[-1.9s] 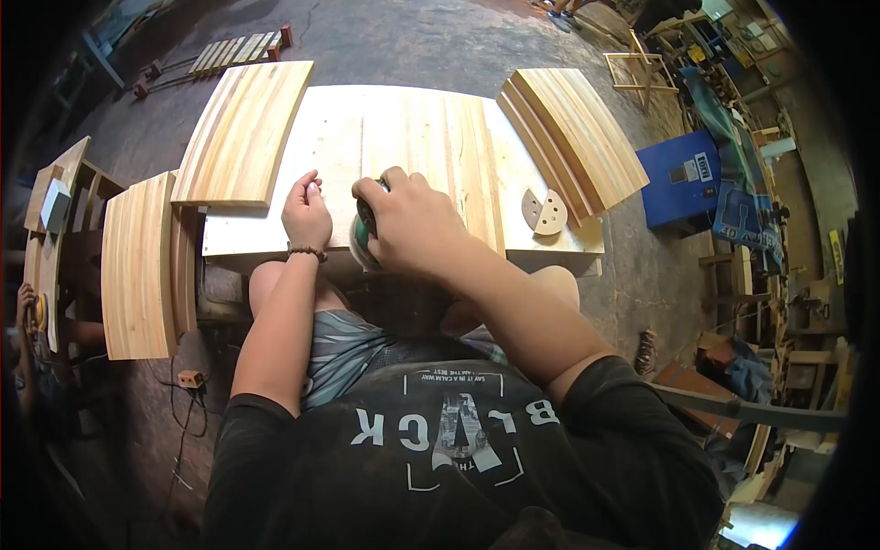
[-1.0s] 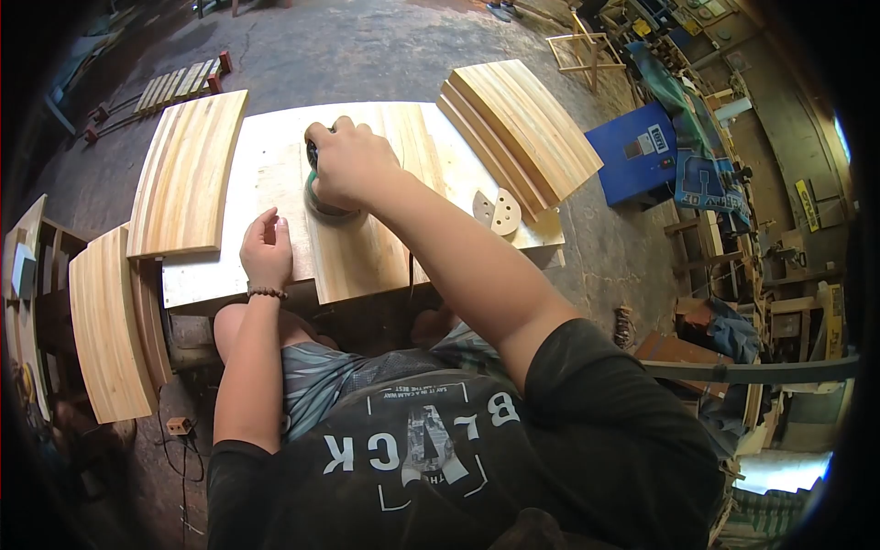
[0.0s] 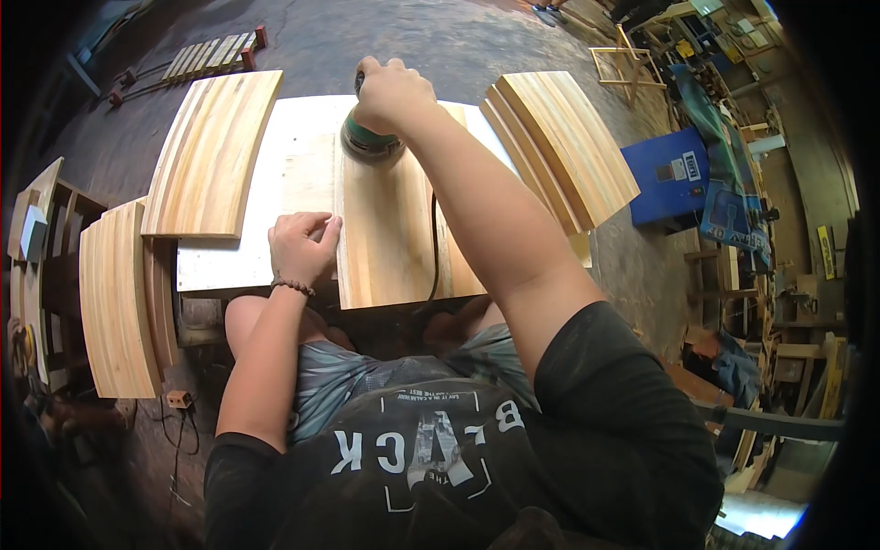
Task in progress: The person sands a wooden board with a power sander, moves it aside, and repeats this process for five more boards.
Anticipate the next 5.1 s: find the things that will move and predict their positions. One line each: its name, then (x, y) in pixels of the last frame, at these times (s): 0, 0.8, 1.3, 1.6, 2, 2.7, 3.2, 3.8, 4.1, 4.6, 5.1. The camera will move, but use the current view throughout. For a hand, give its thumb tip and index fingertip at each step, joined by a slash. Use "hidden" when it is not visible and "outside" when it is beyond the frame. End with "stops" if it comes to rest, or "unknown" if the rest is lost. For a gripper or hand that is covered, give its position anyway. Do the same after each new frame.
green and black orbital sander: (371, 121) (362, 95) (349, 95) (353, 104) (367, 138) (356, 237) (373, 274) (403, 230) (398, 195) (401, 138) (413, 107)
left hand: (335, 222)/(328, 221) (337, 223)/(329, 224) (335, 223)/(328, 224) (335, 223)/(328, 223) (315, 214)/(315, 213) (282, 210)/(297, 205) (305, 211)/(304, 212) (333, 222)/(320, 219) (338, 222)/(322, 218) (334, 218)/(318, 208) (334, 219)/(319, 210)
right hand: (368, 105)/(374, 75) (354, 81)/(362, 52) (344, 78)/(353, 49) (353, 87)/(357, 60) (361, 118)/(363, 86) (358, 232)/(352, 195) (378, 278)/(367, 237) (409, 225)/(402, 182) (404, 188)/(397, 149) (398, 122)/(402, 88) (409, 86)/(419, 56)

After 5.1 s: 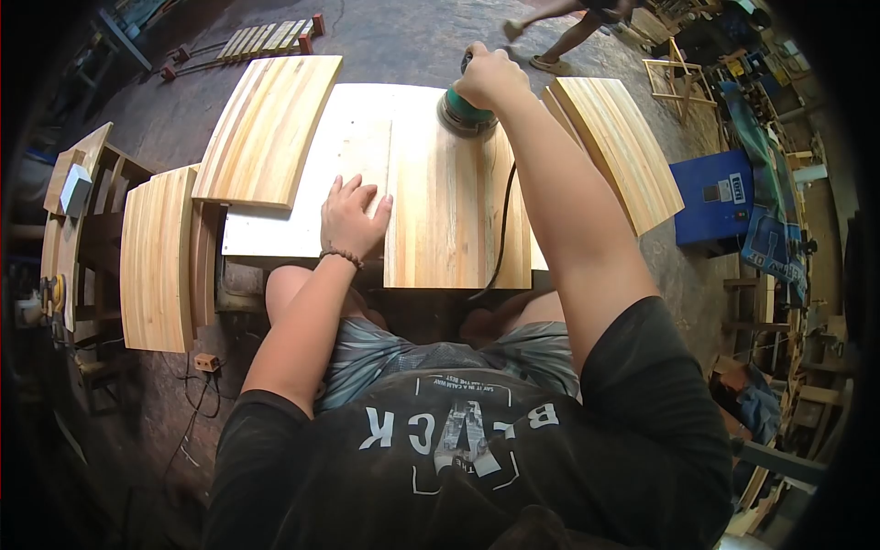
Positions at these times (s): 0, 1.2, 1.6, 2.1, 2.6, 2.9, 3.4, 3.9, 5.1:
green and black orbital sander: (469, 100) (483, 128) (479, 176) (480, 245) (495, 245) (493, 198) (488, 122) (505, 101) (517, 174)
right hand: (466, 80)/(477, 53) (484, 109)/(489, 81) (481, 164)/(483, 127) (490, 241)/(486, 202) (504, 245)/(503, 203) (500, 190)/(499, 153) (492, 103)/(496, 75) (505, 78)/(513, 53) (521, 158)/(531, 126)

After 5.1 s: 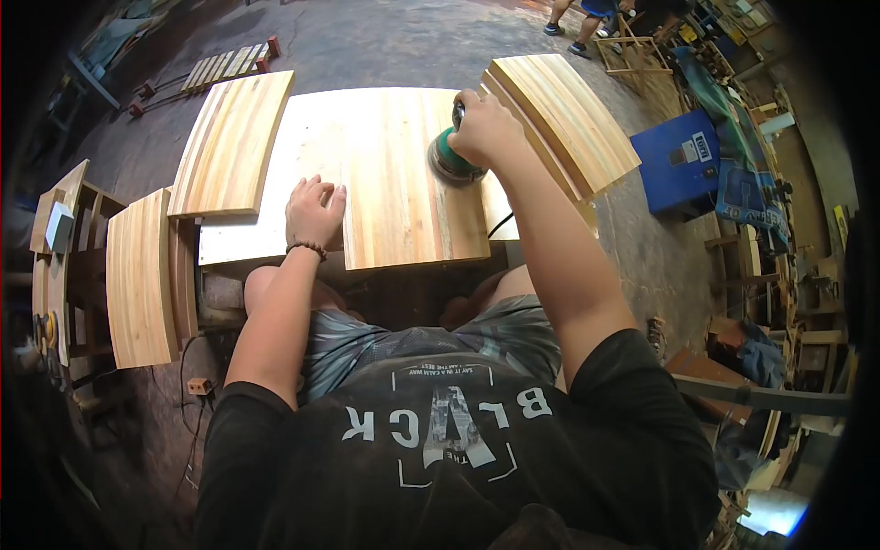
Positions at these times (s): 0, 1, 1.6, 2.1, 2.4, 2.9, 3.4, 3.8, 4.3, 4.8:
green and black orbital sander: (458, 147) (457, 210) (436, 213) (436, 221) (436, 220) (433, 190) (429, 140) (425, 101) (413, 77) (379, 77)
right hand: (459, 131)/(465, 102) (465, 205)/(464, 168) (444, 210)/(438, 172) (445, 220)/(437, 182) (446, 220)/(437, 182) (442, 185)/(436, 149) (431, 127)/(429, 97) (424, 83)/(427, 57) (414, 53)/(414, 33) (379, 56)/(379, 35)

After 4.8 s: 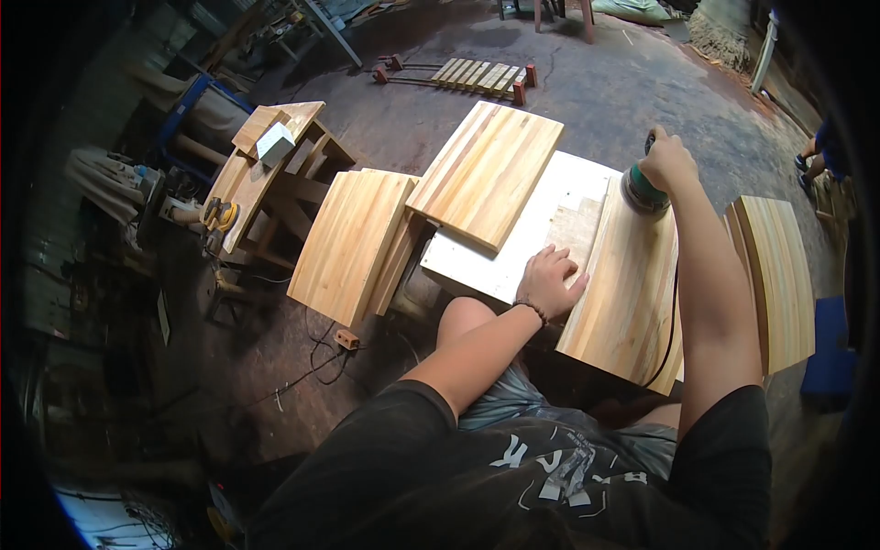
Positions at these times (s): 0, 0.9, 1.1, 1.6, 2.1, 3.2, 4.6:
green and black orbital sander: (648, 180) (654, 266) (645, 306) (627, 354) (608, 354) (650, 217) (625, 221)
left hand: (582, 278)/(572, 270) (580, 274)/(571, 270) (579, 273)/(571, 269) (579, 273)/(570, 270) (577, 272)/(570, 269) (584, 282)/(572, 270) (585, 285)/(571, 249)
right hand: (653, 159)/(656, 134) (666, 249)/(670, 219) (654, 297)/(661, 263) (632, 362)/(643, 323) (611, 354)/(618, 324) (654, 198)/(656, 168) (624, 206)/(631, 174)

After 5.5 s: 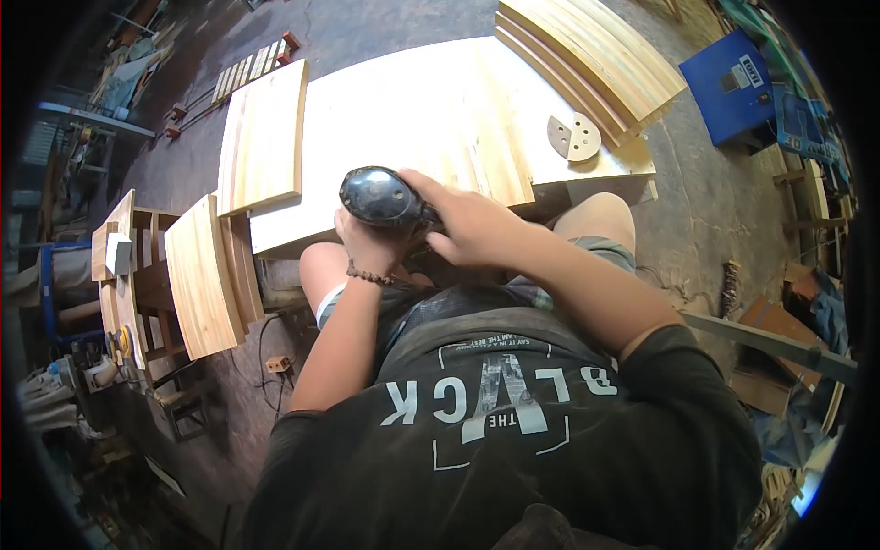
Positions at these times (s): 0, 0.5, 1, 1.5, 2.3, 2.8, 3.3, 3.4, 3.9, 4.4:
green and black orbital sander: (385, 203) (374, 182) (371, 197) (375, 196) (379, 152) (385, 189) (386, 160) (387, 154) (386, 172) (385, 196)
left hand: (404, 206)/(385, 189) (396, 191)/(377, 177) (396, 202)/(377, 187) (401, 202)/(380, 186) (408, 154)/(387, 147) (411, 197)/(393, 179) (414, 164)/(395, 158) (414, 159)/(395, 154) (415, 177)/(397, 168) (410, 203)/(393, 184)
right hand: (431, 234)/(407, 179) (543, 254)/(546, 250) (585, 266)/(591, 261) (584, 260)/(591, 258) (575, 247)/(582, 248) stops

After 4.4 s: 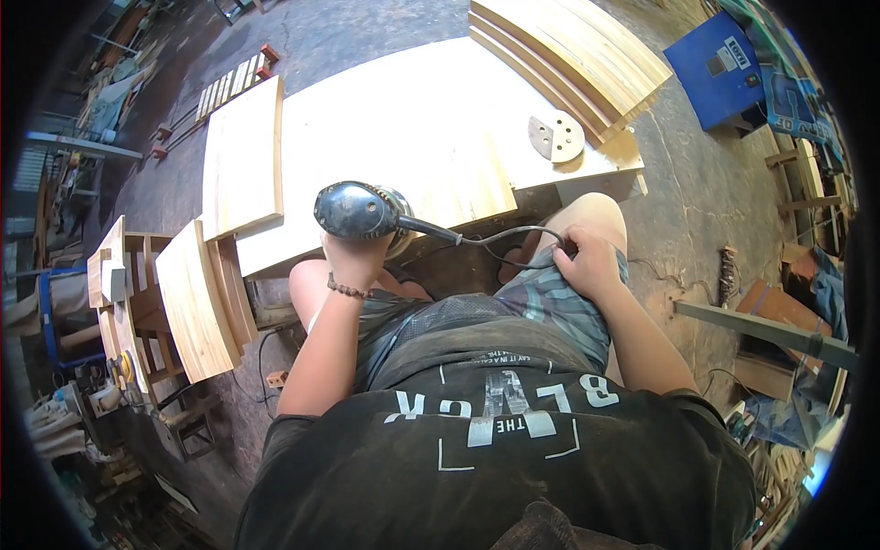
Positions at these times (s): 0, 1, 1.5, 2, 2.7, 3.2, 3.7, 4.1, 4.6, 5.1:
green and black orbital sander: (363, 214) (365, 184) (359, 167) (349, 145) (337, 103) (326, 74) (333, 57) (348, 55) (346, 62) (349, 80)
left hand: (389, 220)/(371, 202) (391, 188)/(375, 180) (386, 173)/(366, 164) (379, 147)/(357, 142) (364, 102)/(331, 99) (350, 72)/(315, 72) (358, 54)/(323, 51) (372, 53)/(338, 50) (371, 62)/(336, 62) (377, 81)/(345, 79)
right hand: (559, 251)/(564, 248) (551, 239)/(555, 236) (523, 230)/(530, 227) (506, 149)/(514, 153) stops

